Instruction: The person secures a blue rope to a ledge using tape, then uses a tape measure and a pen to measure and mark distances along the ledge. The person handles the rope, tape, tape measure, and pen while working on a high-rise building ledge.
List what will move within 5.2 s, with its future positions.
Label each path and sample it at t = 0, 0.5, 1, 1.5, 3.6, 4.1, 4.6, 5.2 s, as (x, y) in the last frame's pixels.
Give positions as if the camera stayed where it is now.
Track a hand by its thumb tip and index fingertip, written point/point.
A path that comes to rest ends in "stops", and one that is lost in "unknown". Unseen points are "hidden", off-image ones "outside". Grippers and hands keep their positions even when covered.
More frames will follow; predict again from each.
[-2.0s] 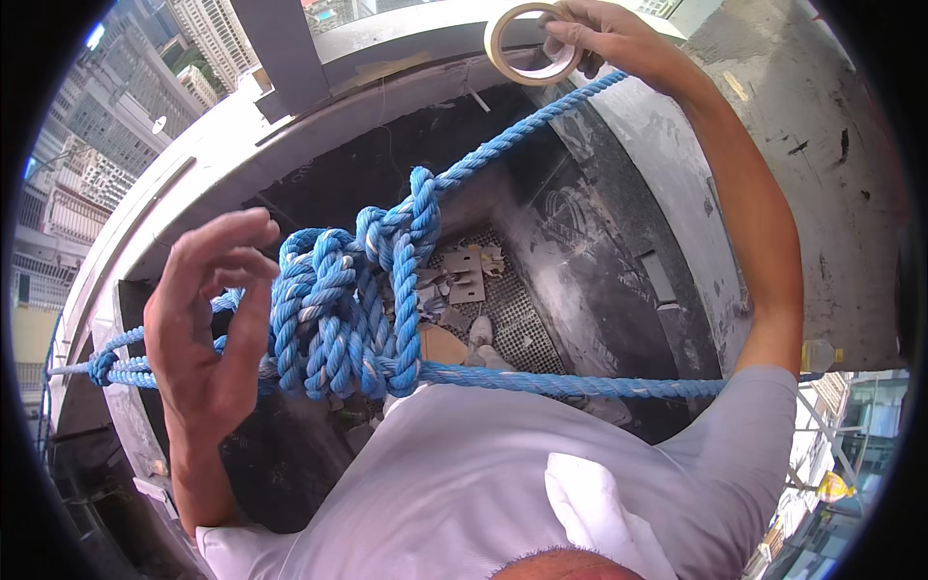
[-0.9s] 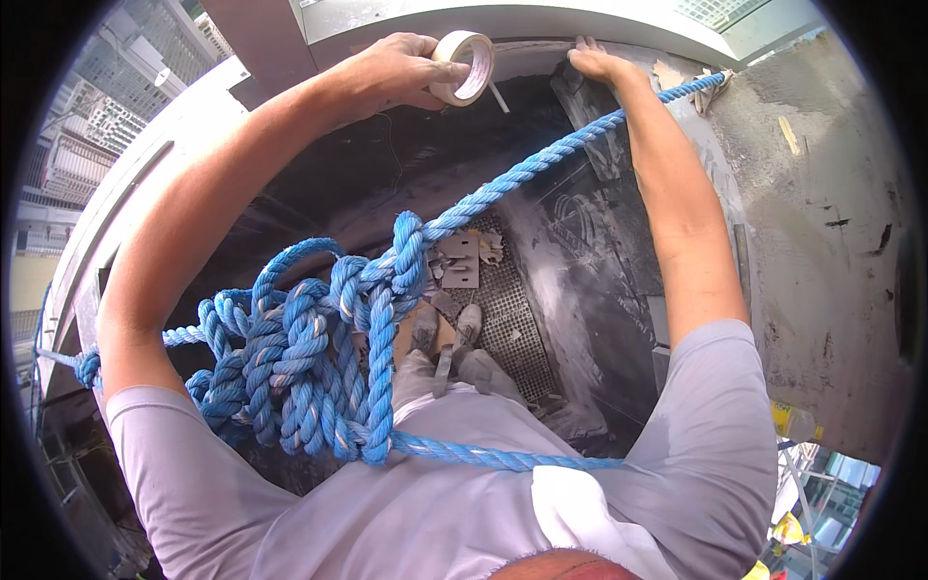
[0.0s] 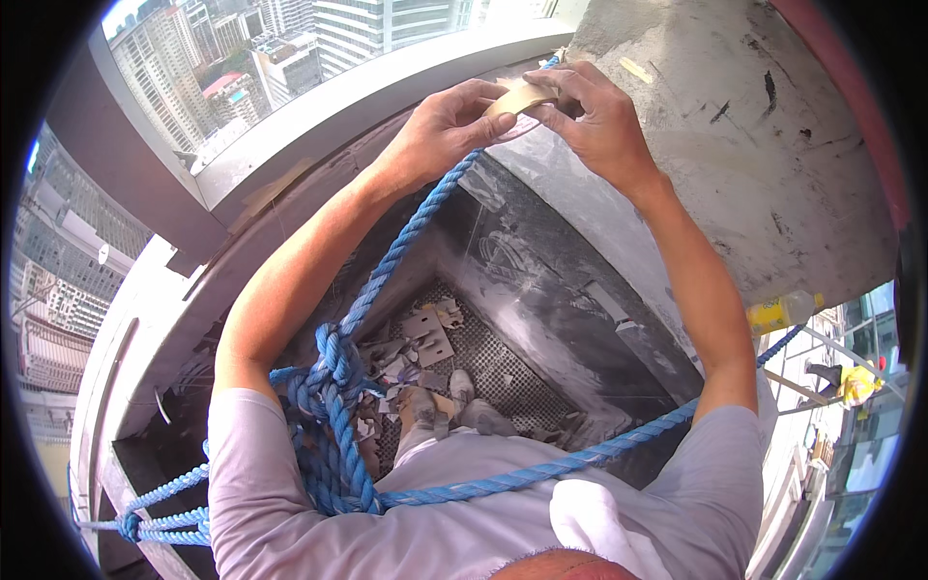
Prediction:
roll of cream masking tape: (519, 104) (537, 169) (526, 179) (517, 178) hidden (505, 203) (455, 147) (401, 173)
left hand: (520, 126)/(516, 105) (515, 198)/(526, 176) (509, 222)/(515, 202) (518, 212)/(498, 137) (502, 242)/(520, 156) (498, 239)/(513, 154) (474, 181)/(433, 113) (442, 184)/(370, 158)
right hand: (542, 113)/(534, 73) (569, 172)/(565, 133) (559, 181)/(565, 151) (534, 213)/(543, 148) (573, 234)/(565, 221) (591, 225)/(580, 213) (611, 138)/(604, 129) (441, 133)/(423, 111)

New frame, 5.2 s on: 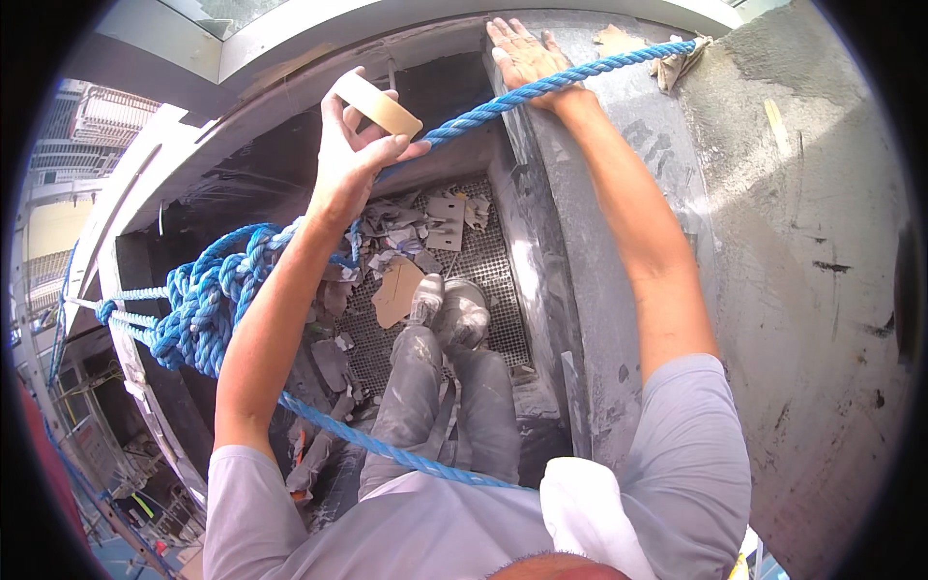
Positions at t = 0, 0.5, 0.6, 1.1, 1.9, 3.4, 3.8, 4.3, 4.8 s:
roll of cream masking tape: (377, 107) (396, 124) (395, 120) (461, 60) (496, 206) (492, 220) (490, 216) (464, 251) (450, 248)
left hand: (406, 139)/(362, 76) (417, 169)/(369, 75) (418, 164)/(372, 74) (472, 118)/(437, 24) (498, 243)/(496, 227) (501, 220)/(489, 197) (495, 208)/(490, 194) (470, 218)/(465, 218) (456, 204)/(455, 208)
right hand: (502, 57)/(497, 25) (524, 46)/(518, 17) (508, 71)/(499, 39) (525, 116)/(519, 87) (531, 237)/(534, 210) (528, 235)/(515, 212) (523, 227)/(519, 209) (489, 257)/(489, 243) (478, 240)/(479, 225)

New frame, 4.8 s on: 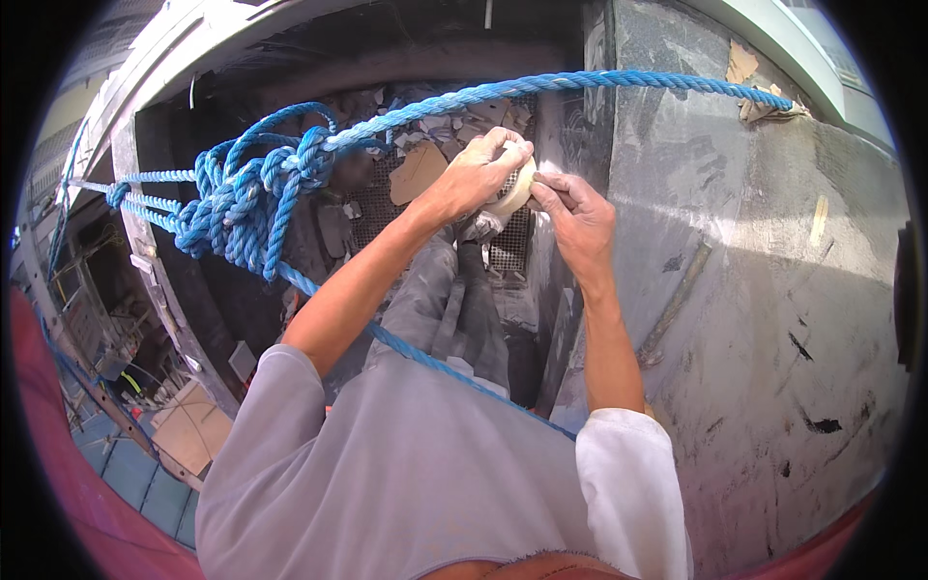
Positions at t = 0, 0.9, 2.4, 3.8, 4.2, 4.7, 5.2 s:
roll of cream masking tape: (509, 184) (535, 203) (541, 247) (614, 32) (638, 37) (632, 57) (629, 62)
left hand: (529, 152)/(521, 145) (541, 221)/(542, 171) (565, 224)/(573, 213) (634, 12)/outside (653, 31)/(640, 28) (632, 22)/(627, 27) (623, 28)/(621, 33)
right hand: (537, 189)/(541, 173) (575, 164)/(565, 164) (599, 153)/(607, 157) (631, 1)/(630, 4) outside stops

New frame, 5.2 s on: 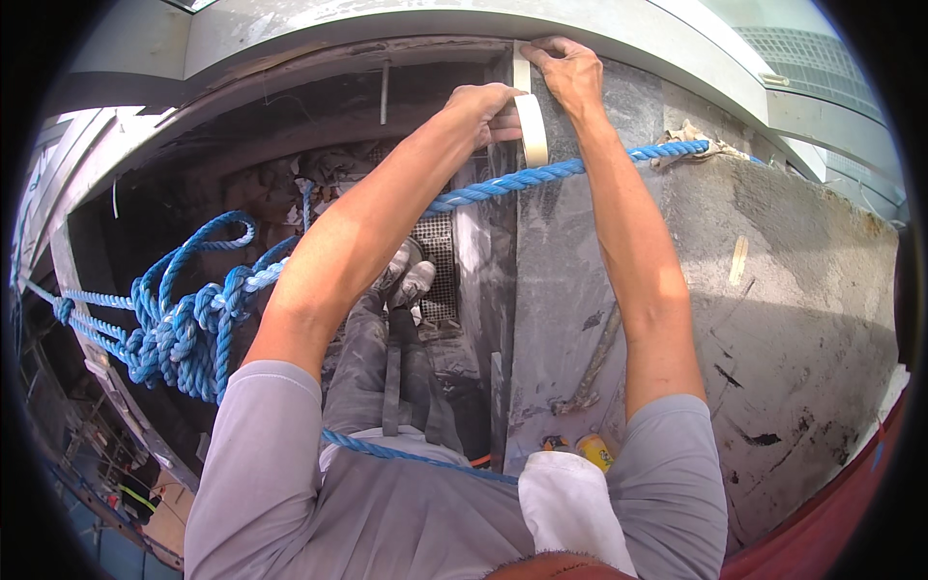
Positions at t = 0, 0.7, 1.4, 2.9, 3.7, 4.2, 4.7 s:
roll of cream masking tape: (531, 129) (536, 128) (539, 125) (430, 126) (163, 479) (266, 378) (245, 305)
left hand: (522, 92)/(521, 98) (521, 93)/(521, 101) (520, 93)/(520, 102) (435, 28)/(445, 23) (139, 496)/(132, 485) (252, 361)/(252, 354) (234, 290)/(237, 283)
right hand: (524, 46)/(535, 44) (521, 46)/(543, 44) (513, 73)/(549, 55) (574, 64)/(575, 42) (491, 100)/(498, 81) unknown

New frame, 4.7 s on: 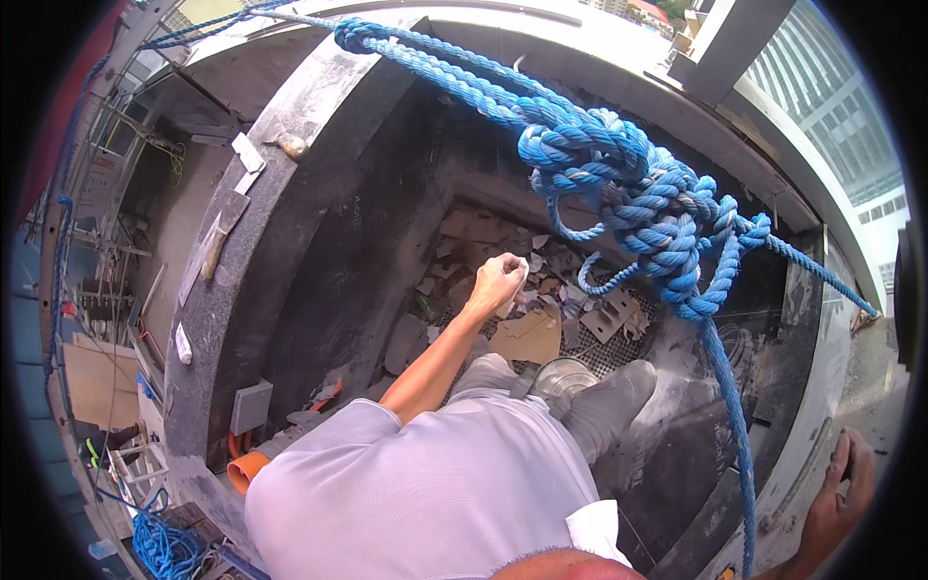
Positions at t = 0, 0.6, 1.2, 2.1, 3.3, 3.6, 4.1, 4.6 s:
roll of cream masking tape: (509, 294) (262, 94) hidden hidden (321, 21) (320, 22) (308, 36) (294, 45)
left hand: (519, 267)/(519, 266) (247, 55)/(259, 59) (247, 63)/(244, 65) (305, 37)/(309, 28) (312, 17)/(297, 0) (313, 17)/(299, 2) (307, 30)/(297, 9) (299, 45)/(301, 31)
right hand: (843, 435)/(846, 423) (650, 17)/(659, 14) outside (356, 4)/(362, 6) (328, 3)/(341, 8) (326, 4)/(338, 8) (314, 22)/(319, 21) (323, 26)/(331, 31)

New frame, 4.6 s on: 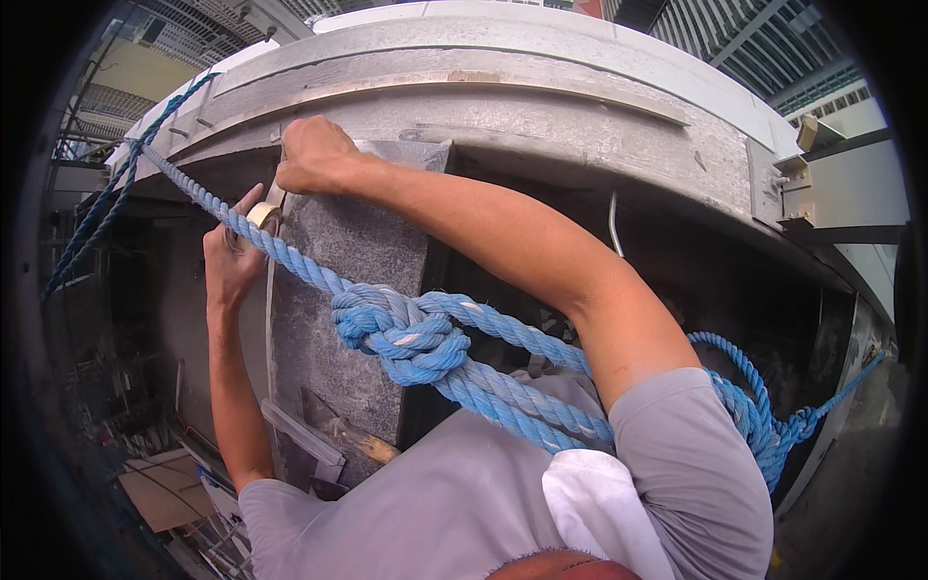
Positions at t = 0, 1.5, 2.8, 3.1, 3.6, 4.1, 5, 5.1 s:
roll of cream masking tape: (261, 223) (357, 351) (368, 346) (369, 346) (371, 351) (384, 310) (375, 343) (373, 345)
left hand: (270, 222)/(256, 188) (372, 292)/(381, 305) (392, 297)/(401, 294) (397, 290)/(406, 286) (395, 296)/(404, 297) (412, 273)/(417, 268) (404, 299)/(411, 285) (404, 299)/(410, 282)
right hand: (288, 170)/(301, 165) (421, 125)/(424, 116) (446, 134)/(442, 124) (439, 135)/(439, 124) (446, 136)/(447, 136) (449, 130)/(441, 119) (415, 208)/(419, 183) (414, 222)/(421, 185)

